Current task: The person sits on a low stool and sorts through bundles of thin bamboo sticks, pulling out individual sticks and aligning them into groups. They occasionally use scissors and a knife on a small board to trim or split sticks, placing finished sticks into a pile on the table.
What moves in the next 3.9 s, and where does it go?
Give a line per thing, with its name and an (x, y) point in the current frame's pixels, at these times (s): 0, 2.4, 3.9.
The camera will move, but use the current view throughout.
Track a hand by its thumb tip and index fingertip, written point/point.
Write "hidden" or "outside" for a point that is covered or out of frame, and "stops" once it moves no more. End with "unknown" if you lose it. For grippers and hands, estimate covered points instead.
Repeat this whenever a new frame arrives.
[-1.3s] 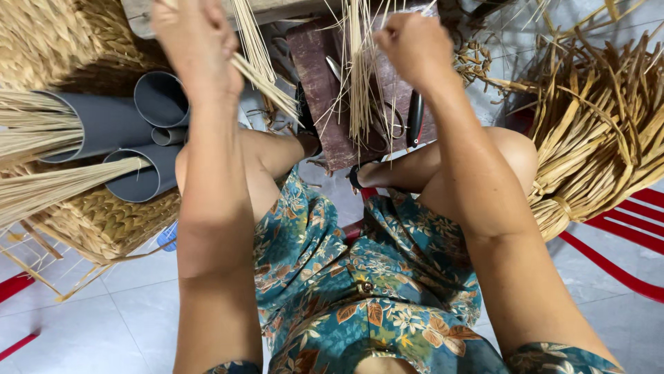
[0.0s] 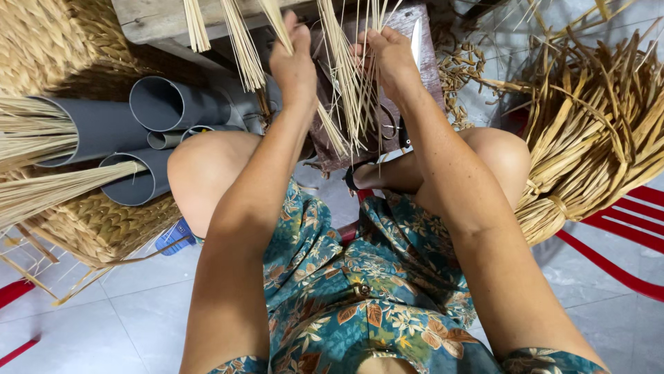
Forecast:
thick bundle of bamboo sticks: (301, 68) (242, 44) (216, 34)
loose bunch of bamboo sticks: (353, 68) (400, 18) (344, 5)
left hand: (306, 14)/(295, 0) outside outside
right hand: (367, 25)/(358, 30) outside/(410, 2) (425, 39)/(424, 38)

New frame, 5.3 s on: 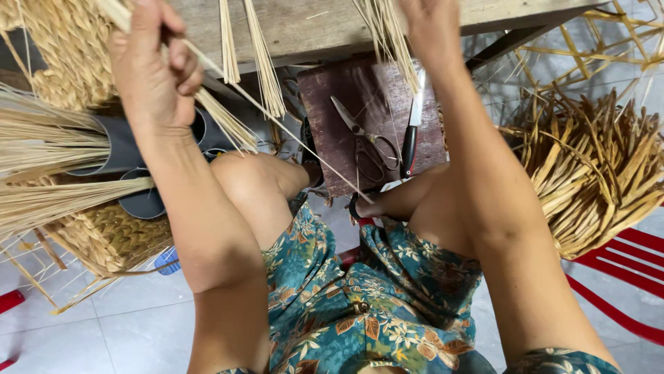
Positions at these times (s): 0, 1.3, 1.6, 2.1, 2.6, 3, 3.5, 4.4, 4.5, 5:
thick bundle of bamboo sticks: (176, 73) (321, 92) (331, 81) (331, 72) (312, 56) (311, 61) (347, 68) (344, 69) (341, 62) (327, 63)
slim bundle of bamboo sticks: (262, 57) (262, 57) (262, 57) (262, 57) (262, 57) (262, 57) (270, 76) (305, 78) (314, 75) hidden
left hand: outside/(173, 37) (316, 46)/(321, 64) (340, 60)/(337, 73) (360, 64)/(346, 84) (325, 18)/(331, 40) (321, 23)/(340, 33) (273, 25)/(240, 17) (321, 101)/(322, 98) (325, 100)/(328, 100) (326, 111)/(329, 109)

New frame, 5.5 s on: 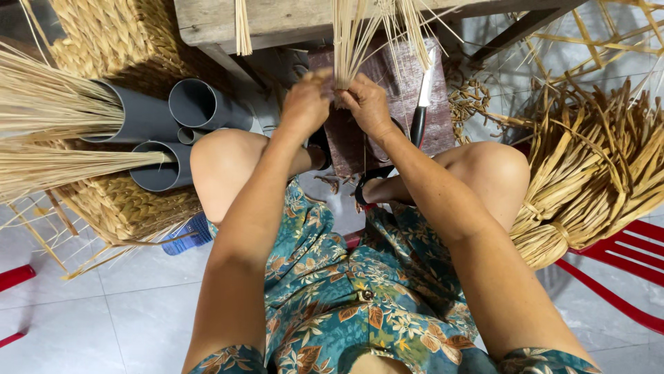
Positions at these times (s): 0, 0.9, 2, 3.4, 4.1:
metal scissors: (370, 124) (370, 124) (370, 124) (372, 116) (469, 161)
thick bundle of bamboo sticks: (348, 44) (354, 16) outside hidden (295, 44)
left hand: (328, 93)/(332, 71) (371, 41)/(372, 40) outside/(378, 4) unknown
right hand: (339, 92)/(336, 84) (336, 95)/(335, 89) (330, 100)/(329, 94) (372, 147)/(375, 128) (429, 169)/(439, 127)

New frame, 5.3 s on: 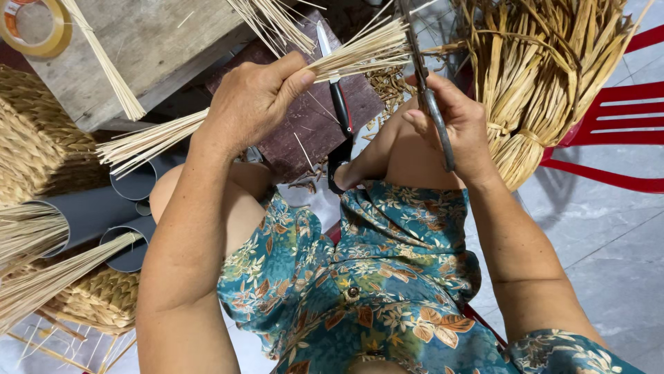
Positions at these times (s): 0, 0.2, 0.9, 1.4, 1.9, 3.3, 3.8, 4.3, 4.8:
metal scissors: (423, 88) (424, 86) (449, 88) (350, 125) (289, 108) hidden (266, 112) stops
thick bundle of bamboo sticks: (259, 96) (259, 97) (272, 102) (207, 68) (218, 84) (275, 81) (257, 69) (295, 84) (276, 67)
left hand: (311, 75)/(291, 86) (310, 77)/(290, 86) (316, 83)/(303, 92) (225, 16)/(240, 23) outside/(181, 21) (258, 41)/(275, 34) (264, 47)/(274, 43) (284, 78)/(314, 71) (290, 69)/(285, 45)
right hand: (404, 116)/(413, 76) (407, 118)/(417, 78) (423, 115)/(434, 86) (338, 131)/(341, 106) (310, 115)/(306, 91) (290, 92)/(280, 113) (292, 60)/(278, 19) (304, 9)/(293, 7) (292, 32)/(299, 22)

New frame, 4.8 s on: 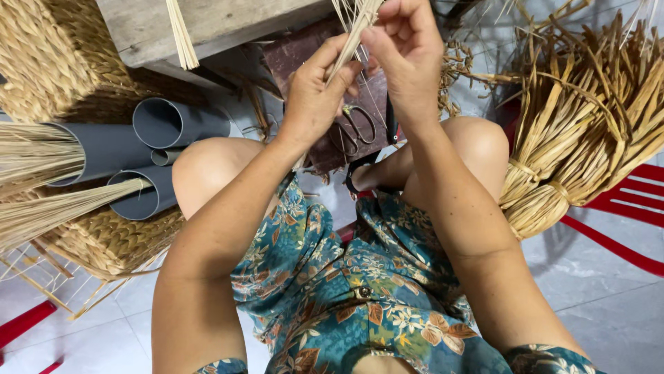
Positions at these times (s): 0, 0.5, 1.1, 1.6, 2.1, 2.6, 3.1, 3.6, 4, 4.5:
thick bundle of bamboo sticks: (342, 57) (337, 63) (338, 55) (331, 53) (321, 53) (323, 55) (323, 63) (328, 53) (330, 55) (320, 58)
thin bamboo tying strip: hidden hidden hidden hidden (360, 42) (366, 35) (385, 18) (381, 19) (387, 24) (399, 26)
left hand: (355, 63)/(357, 36) (351, 53)/(352, 55) (348, 51)/(344, 55) (343, 50)/(339, 55) (333, 42)/(329, 48) (338, 44)/(330, 50) (341, 47)/(334, 55) (344, 44)/(337, 52) (350, 48)/(342, 51) (343, 53)/(348, 34)
right hand: (373, 28)/(382, 19) (383, 18)/(383, 19) (402, 4)/(396, 12) (390, 17)/(382, 29) (372, 25)/(373, 30) (379, 28)/(383, 25) (397, 26)/(403, 25) (397, 33)/(406, 28) (396, 32)/(407, 33) (414, 19)/(413, 27)

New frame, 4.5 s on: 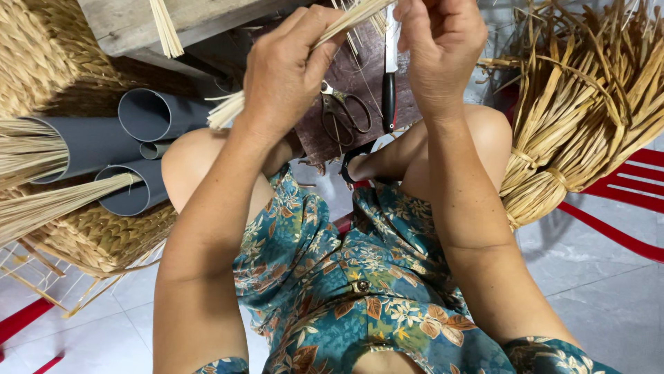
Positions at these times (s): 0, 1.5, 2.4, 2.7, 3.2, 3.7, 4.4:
thick bundle of bamboo sticks: (311, 44) (289, 69) (292, 35) (328, 35) (339, 51) (345, 37) (350, 32)
thin bamboo tying strip: (394, 8) hidden (382, 23) (384, 39) (382, 54) (362, 37) (355, 34)
left hand: (336, 38)/(341, 17) (352, 44)/(333, 43) (328, 28)/(317, 24) (337, 31)/(334, 47) (347, 37)/(349, 70) (348, 41)/outside (341, 46)/outside
right hand: (411, 0)/(409, 8) (356, 49)/(357, 49) (394, 31)/(393, 34) (385, 13)/(385, 18) (374, 28)/(356, 10) (372, 22)/(351, 15) (358, 22)/(353, 43)

